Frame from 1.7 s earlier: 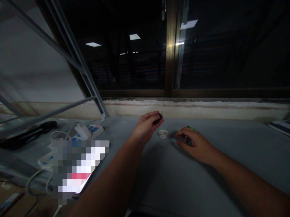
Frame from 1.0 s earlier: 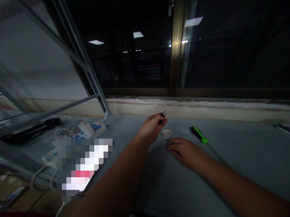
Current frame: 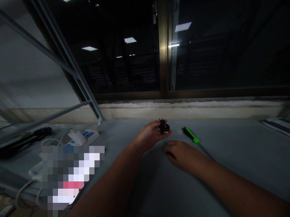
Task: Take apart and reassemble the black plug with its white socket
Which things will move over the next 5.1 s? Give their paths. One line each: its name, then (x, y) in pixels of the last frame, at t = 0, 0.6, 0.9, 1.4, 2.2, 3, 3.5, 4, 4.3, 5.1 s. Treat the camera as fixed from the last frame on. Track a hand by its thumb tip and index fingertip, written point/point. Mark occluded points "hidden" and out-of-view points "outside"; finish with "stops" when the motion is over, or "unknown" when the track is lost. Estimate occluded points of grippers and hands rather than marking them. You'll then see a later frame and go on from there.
black plug: (164, 127) (169, 132) (170, 132) (170, 133) (160, 125) (164, 127) (171, 131) (170, 130) (167, 128) (158, 125)
white round socket: (159, 138) (159, 138) (159, 138) (159, 138) (159, 138) (179, 124) (177, 124) (176, 126) (172, 126) (162, 129)
left hand: (161, 123)/(166, 122) (170, 127)/(172, 126) (172, 128)/(173, 128) (172, 128)/(174, 129) (156, 117)/(160, 119) (162, 122)/(164, 123) (171, 129)/(169, 126) (173, 131)/(168, 125) (169, 123)/(167, 122) (164, 123)/(161, 122)
right hand: (169, 154)/(168, 160) (177, 134)/(175, 133) (176, 134)/(174, 134) (176, 133)/(174, 133) (165, 146)/(160, 135) (181, 124)/(180, 128) (180, 124)/(180, 126) (176, 129)/(178, 131) (176, 130)/(173, 131) (181, 134)/(180, 127)

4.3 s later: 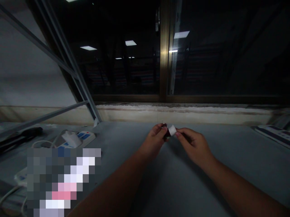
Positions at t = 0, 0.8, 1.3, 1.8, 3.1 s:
black plug: (166, 132) (158, 128) stops
white round socket: (172, 130) (162, 133) (159, 136) (160, 134) (162, 135)
green and black screwdriver: (189, 143) (189, 143) (190, 149) (197, 124) (193, 130)
left hand: (169, 127)/(166, 126) (164, 127)/(161, 125) (161, 131)/(165, 127) (162, 128)/(162, 126) (164, 129)/(164, 127)
right hand: (176, 134)/(173, 135) (180, 138)/(179, 131) (188, 139)/(185, 129) (202, 126)/(226, 107) (193, 138)/(226, 118)

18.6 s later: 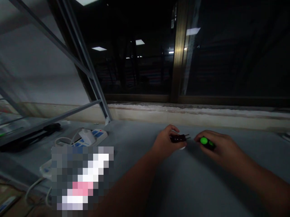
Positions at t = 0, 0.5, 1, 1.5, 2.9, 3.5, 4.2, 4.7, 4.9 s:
black plug: (178, 138) (185, 148) (185, 149) (186, 149) (194, 157) (196, 159) stops
white round socket: (182, 147) (183, 154) (185, 161) (185, 161) (194, 169) (195, 172) stops
green and black screwdriver: (211, 145) (205, 150) (203, 154) (206, 150) (241, 138) (237, 139) (237, 139) (226, 137) (223, 136)
left hand: (188, 145)/(180, 134) (193, 159)/(191, 150) (195, 162)/(191, 151) (194, 162)/(190, 151) (206, 173)/(201, 162) (208, 176)/(203, 164) stops
right hand: (200, 144)/(196, 143) (197, 150)/(192, 150) (196, 154)/(191, 155) (198, 154)/(190, 152) (257, 109)/(261, 119) (248, 113)/(250, 121) (255, 114)/(252, 119) (226, 130)/(244, 116) (235, 130)/(244, 118)

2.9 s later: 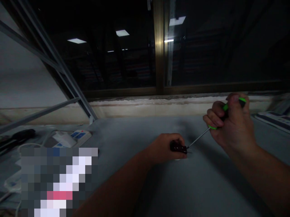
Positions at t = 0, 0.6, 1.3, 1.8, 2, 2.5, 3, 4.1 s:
green and black screwdriver: (216, 123) (212, 124) (212, 124) (201, 123) (198, 122) (199, 125) (197, 123) (196, 121)
right hand: (228, 93)/(231, 102) (220, 97)/(223, 106) (226, 98)/(224, 103) (201, 116)/(216, 101) (207, 114)/(215, 102) (214, 110)/(212, 103) (209, 106)/(214, 104) (205, 107)/(205, 100)

